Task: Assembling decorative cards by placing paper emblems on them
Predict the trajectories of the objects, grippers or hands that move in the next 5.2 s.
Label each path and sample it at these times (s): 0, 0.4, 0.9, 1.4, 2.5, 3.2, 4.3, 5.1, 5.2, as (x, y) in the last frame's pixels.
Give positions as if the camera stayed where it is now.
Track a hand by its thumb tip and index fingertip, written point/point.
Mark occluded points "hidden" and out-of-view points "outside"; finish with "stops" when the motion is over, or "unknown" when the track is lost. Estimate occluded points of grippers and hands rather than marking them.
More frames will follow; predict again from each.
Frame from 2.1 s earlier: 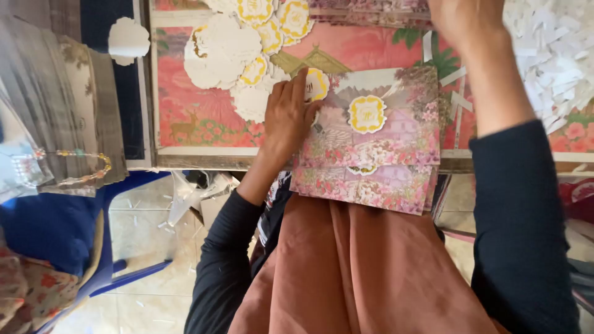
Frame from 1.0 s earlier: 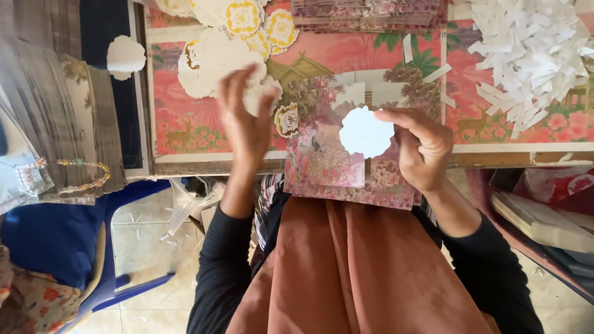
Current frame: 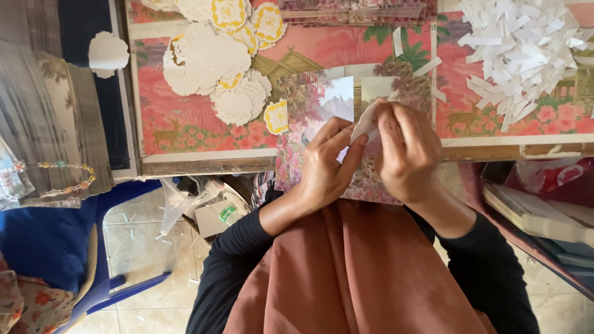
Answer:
white and gold paper emblem: (366, 122) (377, 123) (372, 105) (352, 129) (350, 131) (350, 132) (354, 144) hidden hidden
white and gold paper emblem: (277, 117) (277, 117) (277, 117) (277, 117) (277, 117) (277, 117) (242, 115) (356, 149) (354, 148)
floral gatefold card: (355, 130) (355, 130) (351, 126) (354, 135) (349, 132) (348, 134) (351, 144) hidden hidden
left hand: (364, 136)/(363, 142) (369, 136)/(360, 148) (350, 130)/(349, 114) (344, 128)/(332, 133) (341, 127)/(331, 121) (342, 130)/(336, 120) (245, 109)/(248, 110) (323, 154)/(335, 122) (349, 154)/(347, 141)
right hand: (377, 111)/(379, 106) (431, 102)/(428, 90) (387, 113)/(388, 110) (364, 132)/(368, 115) (332, 168)/(331, 165) (331, 190)/(330, 183) unknown

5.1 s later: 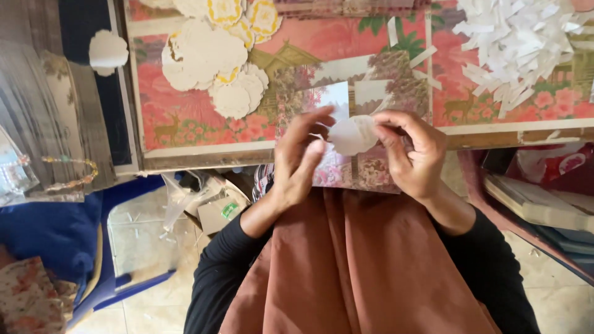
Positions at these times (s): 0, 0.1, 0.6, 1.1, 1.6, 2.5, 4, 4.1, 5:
white and gold paper emblem: (353, 135) (351, 134) (370, 123) (366, 117) (371, 115) (340, 131) hidden hidden hidden
white and gold paper emblem: hidden hidden hidden hidden hidden hidden (238, 35) (269, 51) (370, 107)
floral gatefold card: hidden hidden hidden hidden hidden hidden (353, 82) (349, 114) (347, 123)
left hand: (319, 138)/(330, 108) (345, 141)/(344, 128) (368, 136)/(371, 129) (355, 131)/(361, 119) (336, 126)/(333, 119) (331, 129)/(317, 143) (239, 49)/(226, 41) (269, 67)/(252, 47) (365, 119)/(363, 114)
right hand: (376, 125)/(376, 117) (370, 123)/(372, 113) (385, 116)/(382, 115) (368, 122)/(379, 109) (381, 120)/(383, 127) (351, 131)/(344, 117) (427, 111)/(392, 84) (380, 149)/(369, 127) (437, 87)/(435, 78)

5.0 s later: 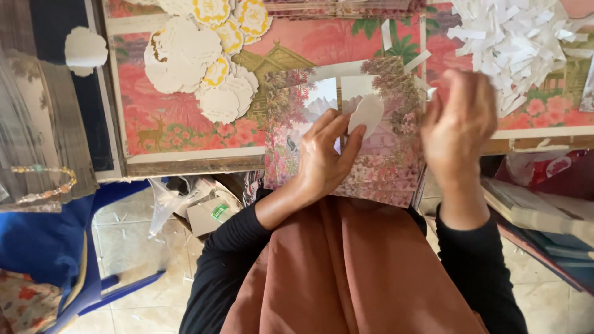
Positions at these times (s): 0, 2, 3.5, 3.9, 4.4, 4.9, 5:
white and gold paper emblem: (366, 115) (345, 130) hidden hidden hidden hidden hidden
white and gold paper emblem: hidden hidden (310, 86) (361, 116) (383, 113) (372, 109) (374, 103)
left hand: (360, 129)/(358, 124) (234, 125)/(206, 83) (299, 94)/(288, 80) (360, 131)/(364, 123) (374, 129)/(376, 130) (356, 120)/(358, 114) (361, 125)/(360, 124)

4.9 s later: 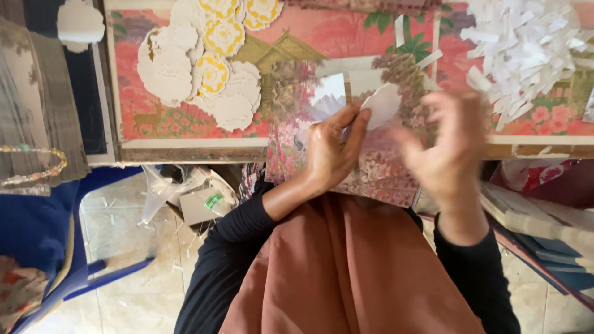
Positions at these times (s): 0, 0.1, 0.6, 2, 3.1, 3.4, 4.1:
white and gold paper emblem: (381, 105) (383, 99) (356, 126) (347, 126) hidden hidden hidden
white and gold paper emblem: hidden hidden hidden (168, 65) (289, 86) (323, 104) (365, 110)
left hand: (365, 116)/(366, 110) (370, 121)/(368, 120) (329, 123)/(322, 127) (186, 86)/(144, 69) (280, 97)/(274, 86) (325, 121)/(328, 110) (362, 132)/(355, 138)
right hand: (397, 115)/(433, 94) (370, 118)/(389, 107) (361, 127)/(368, 111) unknown

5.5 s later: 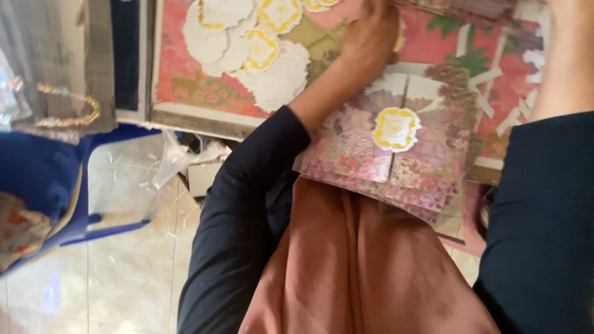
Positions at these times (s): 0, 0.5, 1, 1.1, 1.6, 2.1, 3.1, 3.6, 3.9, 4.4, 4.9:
white and gold paper emblem: (397, 37) (394, 34) (391, 31) (396, 33) (403, 19) (448, 131) (455, 125) (387, 147) stops

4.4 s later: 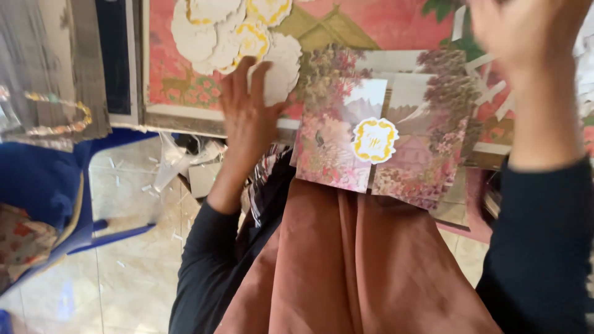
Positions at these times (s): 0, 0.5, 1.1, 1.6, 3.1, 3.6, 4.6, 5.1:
white and gold paper emblem: hidden hidden (264, 47) (397, 123) (440, 142) (420, 104) (377, 132) (376, 131)
floral gatefold card: hidden outside (379, 136) (387, 147) (387, 147) (379, 135) stops
left hand: (288, 104)/(270, 68) (274, 84)/(259, 81) (261, 54)/(262, 51) (394, 137)/(392, 135) (427, 171)/(450, 118) (373, 146)/(370, 109) (369, 126)/(350, 125) (370, 132)/(352, 125)

